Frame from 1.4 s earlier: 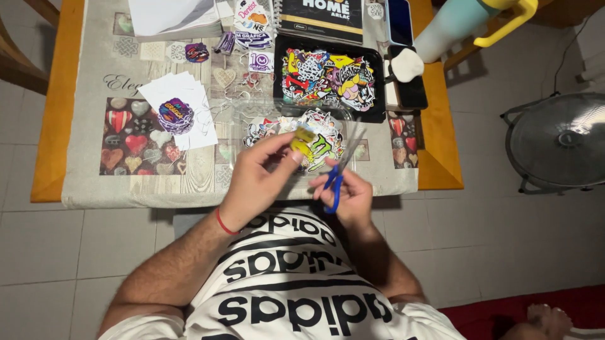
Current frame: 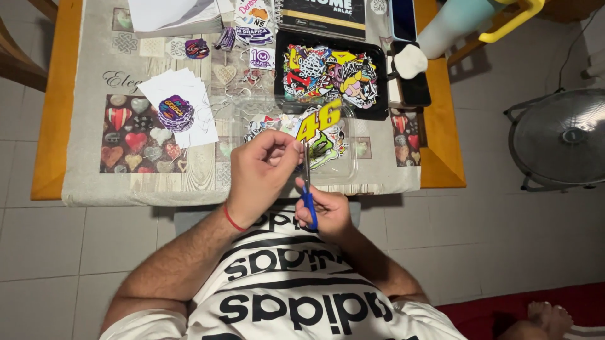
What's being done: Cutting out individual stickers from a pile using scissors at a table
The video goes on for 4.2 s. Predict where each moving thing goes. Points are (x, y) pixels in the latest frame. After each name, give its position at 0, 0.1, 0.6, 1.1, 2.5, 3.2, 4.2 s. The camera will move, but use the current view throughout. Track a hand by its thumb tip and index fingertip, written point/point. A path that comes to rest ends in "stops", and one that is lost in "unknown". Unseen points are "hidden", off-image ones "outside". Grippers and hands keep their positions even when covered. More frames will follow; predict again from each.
yellow number 46 sticker: (319, 121) (319, 130) (319, 125) (321, 127) (322, 127) (324, 130) (324, 134)
blue-handled scissors: (307, 187) (307, 187) (307, 187) (308, 188) (310, 190) (310, 190) (347, 184)
left hand: (293, 145)/(294, 148) (294, 145)/(295, 149) (296, 146)/(297, 149) (299, 149)/(300, 152) (299, 150)/(300, 150) stops
right hand: (295, 212)/(296, 184) (294, 211)/(295, 184) (295, 210)/(295, 184) (295, 212)/(295, 186) (299, 215)/(296, 188) (298, 214)/(296, 189) (324, 212)/(329, 177)

